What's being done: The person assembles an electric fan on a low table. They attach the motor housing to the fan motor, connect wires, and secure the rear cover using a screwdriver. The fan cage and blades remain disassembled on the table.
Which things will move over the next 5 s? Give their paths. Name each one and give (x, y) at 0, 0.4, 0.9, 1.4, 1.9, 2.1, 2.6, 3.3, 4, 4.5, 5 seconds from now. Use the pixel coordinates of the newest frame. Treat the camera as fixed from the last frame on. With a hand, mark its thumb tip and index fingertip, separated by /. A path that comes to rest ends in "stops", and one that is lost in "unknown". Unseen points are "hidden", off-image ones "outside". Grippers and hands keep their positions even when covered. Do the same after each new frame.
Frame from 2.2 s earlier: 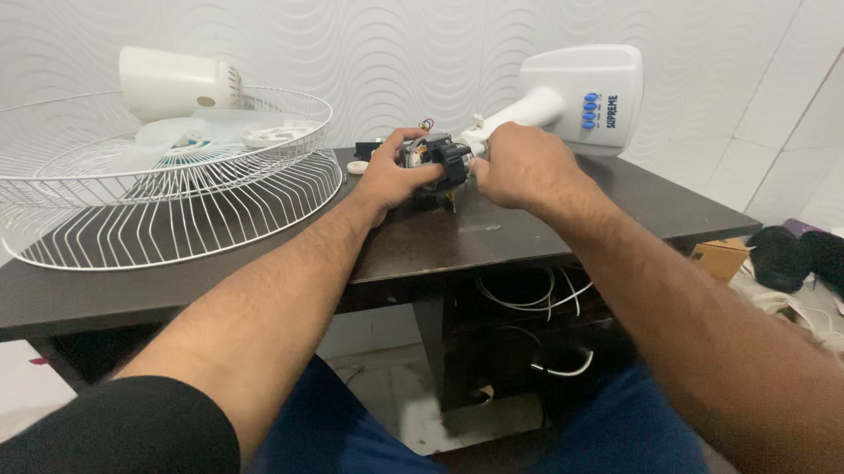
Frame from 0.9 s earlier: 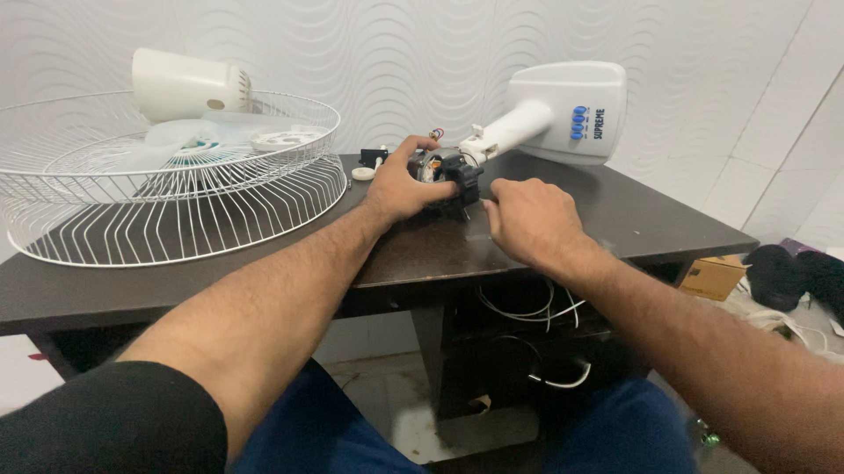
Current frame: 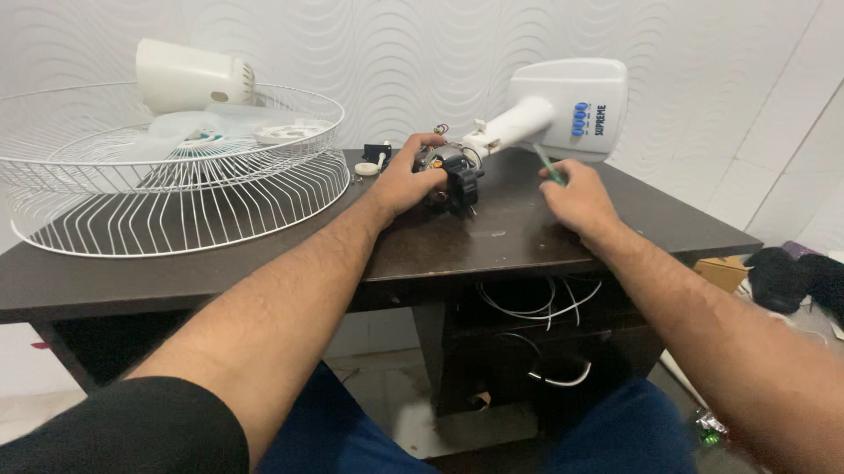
white fan stand with exposed motor: (508, 128) (512, 128) (514, 126) (513, 124) (515, 124) (507, 125) (513, 128) (509, 128) (507, 124) (497, 86) (497, 86)
green screwdriver: (551, 169) (562, 85) (496, 167) (490, 140) (530, 160) (491, 164) (502, 163) (534, 138) (522, 178) (514, 183) (514, 183)
left hand: (445, 180)/(442, 140) (442, 169)/(440, 140) (443, 167)/(441, 141) (458, 167)/(448, 137) (427, 142)/(418, 151) (430, 145)/(422, 158) (400, 162)/(401, 161) (460, 150)/(433, 128) (470, 170)/(436, 119) (308, 28)/(288, 25) (67, 12)/(93, 17)
right hand: (543, 183)/(544, 173) (556, 114)/(553, 114) (498, 180)/(497, 180) (501, 157)/(501, 143) (504, 146)/(504, 143) (459, 191)/(478, 144) (471, 187)/(487, 146) (512, 164)/(531, 126) (509, 190)/(533, 167) (474, 164)/(489, 152) (478, 112)/(486, 112)

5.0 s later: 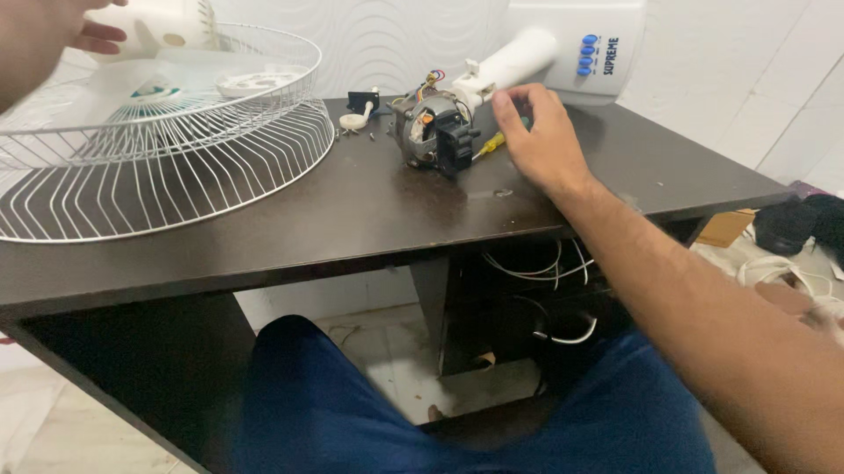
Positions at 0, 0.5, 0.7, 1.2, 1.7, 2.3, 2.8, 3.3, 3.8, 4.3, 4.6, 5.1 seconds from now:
white fan stand with exposed motor: (508, 66) (508, 66) (508, 66) (508, 66) (541, 111) (523, 115) (526, 122) (530, 122) (528, 125) (527, 124) stops
white vented motor cover: (152, 26) (270, 79) (322, 102) (464, 165) (440, 140) (388, 74) (243, 79) (279, 94) (273, 101) (306, 109) (330, 111) (327, 110)
left hand: (91, 15)/(117, 19) outside outside/(321, 8) (393, 100)/(415, 126) (415, 97)/(393, 132) (353, 68)/(284, 40) (266, 82)/(191, 10) (307, 74)/(258, 35) (291, 80)/(258, 100) (323, 89)/(285, 103) (345, 93)/(312, 106) (346, 90)/(302, 88)
right hand: (498, 100)/(507, 100) (540, 105)/(547, 112) (539, 122)/(545, 127) (524, 139)/(497, 132) (501, 122)/(491, 133) (462, 161)/(481, 148) (454, 197)/(485, 149) (456, 181)/(488, 150) (457, 179)/(488, 150) (458, 177)/(488, 149) (459, 178)/(486, 151) (458, 168)/(486, 147)

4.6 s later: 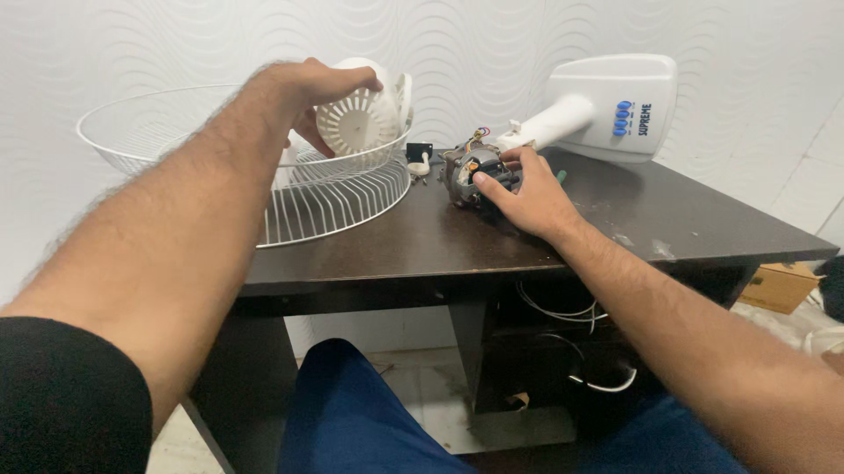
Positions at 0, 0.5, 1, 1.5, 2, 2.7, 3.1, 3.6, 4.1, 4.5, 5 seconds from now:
white fan stand with exposed motor: (551, 125) (552, 120) (541, 103) (541, 103) (541, 103) (541, 103) (541, 103) (547, 115) (545, 120) (547, 119) (554, 116)
black gearbox cover with white shaft: (419, 153) (419, 153) (419, 153) hidden hidden (522, 135) (528, 160) (544, 172) (521, 172) (522, 169) (490, 150)
left hand: (371, 96)/(339, 108) (372, 93)/(330, 91) (502, 75)/(491, 67) (328, 145)/(380, 81) (412, 52)/(408, 39) (524, 150)/(517, 123) (522, 136)/(513, 140) (501, 219)/(489, 149) (490, 214)/(490, 153) (489, 217)/(491, 157) (494, 150)/(485, 126)
right hand: (480, 181)/(509, 155) (480, 172)/(508, 151) (532, 133)/(537, 142) (494, 124)/(506, 120) (440, 101)/(450, 99) (519, 164)/(529, 117) (526, 170)/(530, 145) (541, 184)/(554, 158) (521, 184)/(531, 163) (525, 180)/(529, 162) (496, 178)/(490, 147)

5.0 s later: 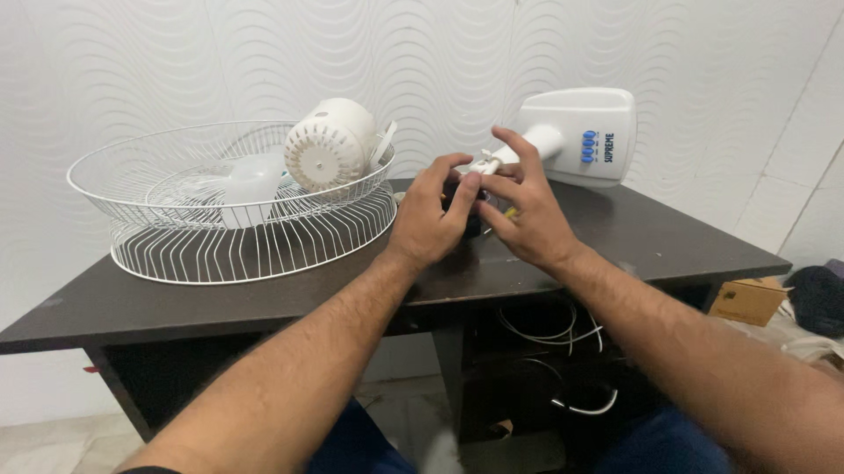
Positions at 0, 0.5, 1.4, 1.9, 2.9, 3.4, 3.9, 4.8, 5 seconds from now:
white fan stand with exposed motor: (535, 145) (535, 145) (514, 158) (514, 159) (514, 160) (514, 159) (515, 156) stops
black gearbox cover with white shaft: (472, 182) (435, 198) (443, 215) (440, 211) (457, 220) (458, 215) (450, 214) (457, 210) (458, 211)
left hand: (475, 182)/(466, 159) (438, 212)/(437, 178) (433, 192)/(407, 207) (441, 194)/(402, 208) (450, 226)/(442, 230) (460, 225)/(450, 229) (450, 216)/(431, 218) (456, 209)/(443, 217) (460, 217)/(446, 214)
right hand: (479, 208)/(472, 179) (498, 189)/(504, 162) (473, 217)/(477, 205) (472, 222)/(477, 204) (476, 221)/(483, 203) (478, 220)/(482, 202) (478, 223)/(479, 202) (488, 222)/(481, 203) (489, 220)/(484, 200)

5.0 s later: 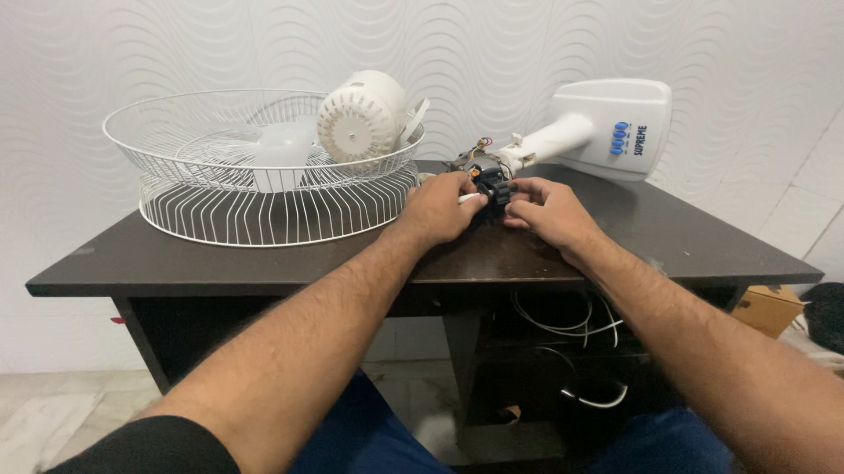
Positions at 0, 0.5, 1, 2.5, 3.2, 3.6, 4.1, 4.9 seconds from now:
black gearbox cover with white shaft: (480, 196) (477, 195) (477, 196) (495, 204) (508, 208) (527, 208) (540, 211) (533, 203)
left hand: (484, 202)/(469, 197) (484, 207)/(467, 186) (484, 211)/(463, 187) (503, 221)/(486, 195) (491, 214)/(485, 209) (511, 215)/(505, 207) (527, 216)/(521, 208) (521, 201)/(513, 196)
right hand: (511, 207)/(507, 187) (498, 202)/(506, 185) (494, 206)/(511, 186) (534, 206)/(538, 186) (554, 212)/(556, 193) stops

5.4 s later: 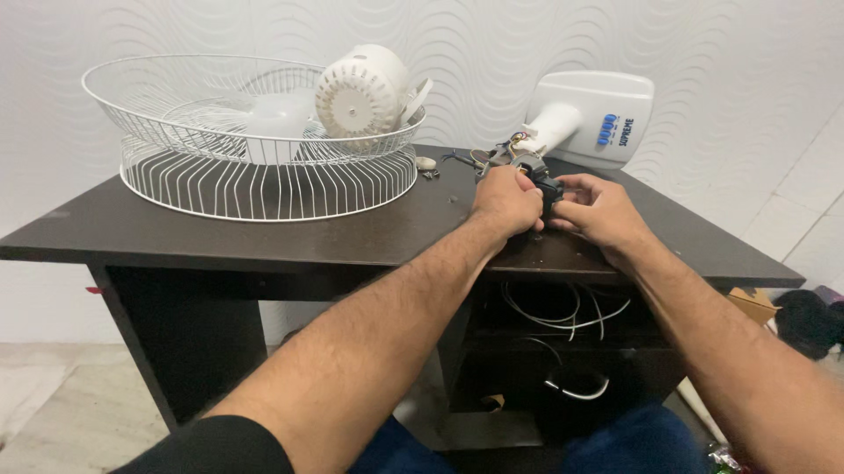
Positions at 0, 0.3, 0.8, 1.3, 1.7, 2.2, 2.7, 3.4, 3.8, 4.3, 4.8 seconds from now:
white fan stand with exposed motor: (549, 129) (550, 130) (552, 131) (554, 132) (555, 130) (556, 128) (557, 129) (557, 129) (566, 129) stops
black gearbox cover with white shaft: (547, 195) (550, 192) (540, 188) (527, 192) (529, 187) (517, 189) (514, 190) (515, 190) (537, 202) (543, 196) (545, 198)
left hand: (542, 191)/(535, 195) (541, 200)/(531, 190) (538, 192)/(523, 182) (525, 203)/(511, 192) (506, 204)/(507, 190) (518, 197)/(505, 189) (524, 195)/(514, 165) (516, 195)/(501, 190) (546, 211)/(536, 202) (538, 204)/(528, 194) (531, 213)/(516, 212)
right hand: (554, 205)/(551, 184) (551, 208)/(549, 184) (542, 201)/(551, 179) (536, 205)/(540, 179) (525, 202)/(546, 178) (526, 207)/(544, 178) (524, 193)/(544, 177) (525, 192)/(545, 180) (558, 194)/(561, 187) (578, 166)/(560, 189) (559, 166)/(544, 199)

